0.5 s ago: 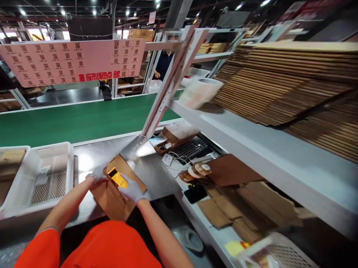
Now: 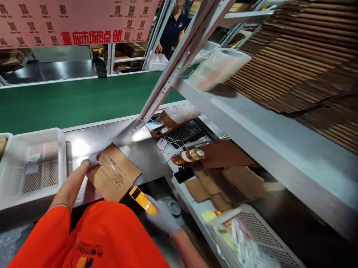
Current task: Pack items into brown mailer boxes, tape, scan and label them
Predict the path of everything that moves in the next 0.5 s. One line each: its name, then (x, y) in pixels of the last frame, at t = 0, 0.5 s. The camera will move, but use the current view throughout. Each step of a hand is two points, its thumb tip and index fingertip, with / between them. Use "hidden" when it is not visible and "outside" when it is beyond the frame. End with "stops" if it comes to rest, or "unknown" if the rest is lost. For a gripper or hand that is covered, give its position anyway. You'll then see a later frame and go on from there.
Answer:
yellow handheld tape cutter: (127, 184) (141, 202)
left hand: (104, 163)/(105, 152) (127, 207)/(124, 181)

